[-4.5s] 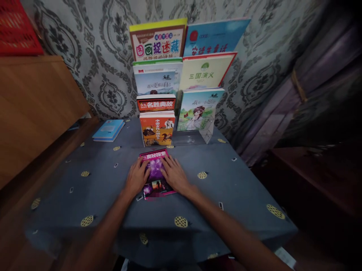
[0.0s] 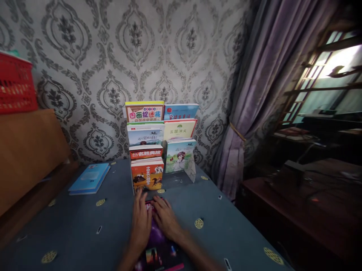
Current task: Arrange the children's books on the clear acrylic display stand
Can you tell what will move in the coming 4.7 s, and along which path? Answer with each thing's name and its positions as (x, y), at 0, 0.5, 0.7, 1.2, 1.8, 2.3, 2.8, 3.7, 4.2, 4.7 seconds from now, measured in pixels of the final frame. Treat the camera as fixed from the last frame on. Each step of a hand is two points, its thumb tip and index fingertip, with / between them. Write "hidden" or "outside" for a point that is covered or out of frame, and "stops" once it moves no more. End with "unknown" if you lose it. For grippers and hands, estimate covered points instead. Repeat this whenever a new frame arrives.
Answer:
purple and magenta book: (155, 236) (155, 236) (155, 236) (150, 235) (154, 241) (163, 235) (172, 220) (188, 165) (186, 170) (184, 170)
left hand: (147, 205)/(146, 193) (149, 215)/(151, 204) (148, 214)/(148, 202) (138, 207)/(136, 200) (138, 218)/(138, 217) (143, 210)/(145, 211) (151, 209)/(154, 205) (173, 167)/(174, 171) (172, 170)/(174, 171) (174, 175)/(171, 166)
right hand: (155, 213)/(150, 203) (157, 213)/(156, 199) (156, 227)/(155, 210) (157, 258)/(154, 235) (169, 240)/(169, 217) (180, 221)/(169, 224) (186, 212)/(177, 205) (196, 164)/(193, 160) (194, 169)/(190, 163) (191, 168)/(190, 165)

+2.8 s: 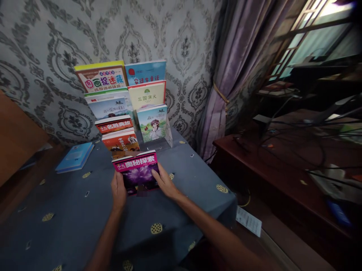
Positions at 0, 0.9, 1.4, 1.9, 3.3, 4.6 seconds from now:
purple and magenta book: (139, 175) (153, 130) (157, 135) stops
left hand: (118, 171)/(126, 168) (138, 134)/(140, 138) (144, 137)/(147, 139) (147, 142)/(145, 134) (151, 147)/(149, 139) (152, 146)/(148, 139)
right hand: (152, 168)/(146, 164) (164, 128)/(162, 125) (166, 133)/(164, 129) (166, 134)/(165, 131) (168, 134)/(165, 131) (165, 136)/(162, 134)

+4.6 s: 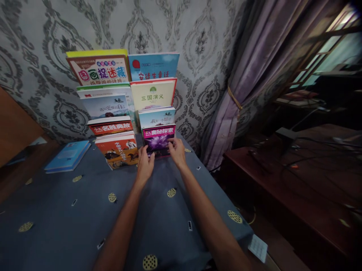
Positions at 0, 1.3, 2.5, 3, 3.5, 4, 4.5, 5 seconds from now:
light blue book with girl on cover: (68, 155) (68, 155) (65, 156) (68, 169) (71, 185) (86, 208) (117, 198) (115, 200)

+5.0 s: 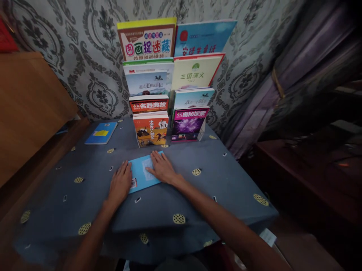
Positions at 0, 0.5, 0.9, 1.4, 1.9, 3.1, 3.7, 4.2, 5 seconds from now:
light blue book with girl on cover: (145, 172) (145, 169) (146, 169) (153, 173) (154, 183) (161, 183) (160, 181) stops
left hand: (130, 172)/(131, 163) (154, 185)/(152, 170) (150, 181)/(155, 172) (146, 174)/(150, 175) (138, 162)/(139, 167) (141, 165)/(145, 162) (141, 165)/(145, 162) (141, 166)/(145, 162) (137, 168)/(145, 161)
right hand: (145, 168)/(149, 154) (157, 170)/(158, 158) (163, 168)/(160, 164) (161, 174)/(162, 167) (170, 168)/(164, 162) (148, 174)/(147, 163) (166, 165)/(162, 157) (170, 194)/(165, 177) (137, 190)/(135, 175)

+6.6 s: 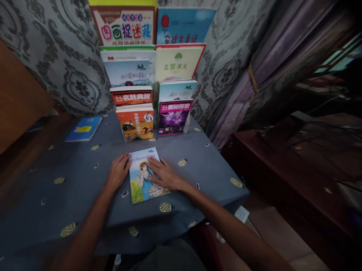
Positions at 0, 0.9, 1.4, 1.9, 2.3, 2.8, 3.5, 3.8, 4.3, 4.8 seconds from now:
light blue book with girl on cover: (147, 174) (147, 174) (147, 174) (149, 165) (153, 169) (153, 172) (146, 176) (150, 171) (153, 166) (137, 164)
left hand: (130, 161)/(132, 156) (134, 158)/(136, 152) (124, 141)/(126, 140) (136, 156)/(138, 153) (146, 165)/(147, 158) (132, 161)/(133, 154) (127, 155)/(129, 157) (136, 160)/(135, 153) (143, 163)/(137, 151) (137, 161)/(130, 149)
right hand: (148, 179)/(144, 163) (147, 152)/(144, 146) (151, 153)/(150, 146) (157, 152)/(152, 146) (163, 160)/(157, 155) (161, 165)/(155, 156) (153, 160)/(149, 161) (154, 158)/(152, 156) (153, 153)/(144, 157) (144, 152)/(134, 156)

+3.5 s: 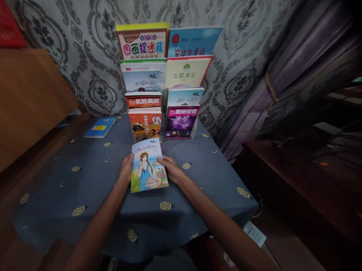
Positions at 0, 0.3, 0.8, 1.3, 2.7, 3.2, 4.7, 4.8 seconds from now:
light blue book with girl on cover: (148, 165) (152, 162) (154, 158) (142, 155) (158, 152) (157, 141) (172, 134) (172, 133)
left hand: (135, 152)/(137, 155) (143, 158)/(142, 152) (149, 160)/(144, 150) (143, 158)/(138, 146) (142, 148)/(147, 151) (135, 150)/(136, 156) (149, 145)/(149, 146) (149, 146)/(149, 149)
right hand: (157, 158)/(154, 159) (159, 156)/(157, 155) (158, 152)/(150, 155) (150, 150)/(141, 154) (165, 149)/(160, 149) (165, 151)/(159, 146) (178, 139)/(173, 138) (177, 140)/(173, 137)

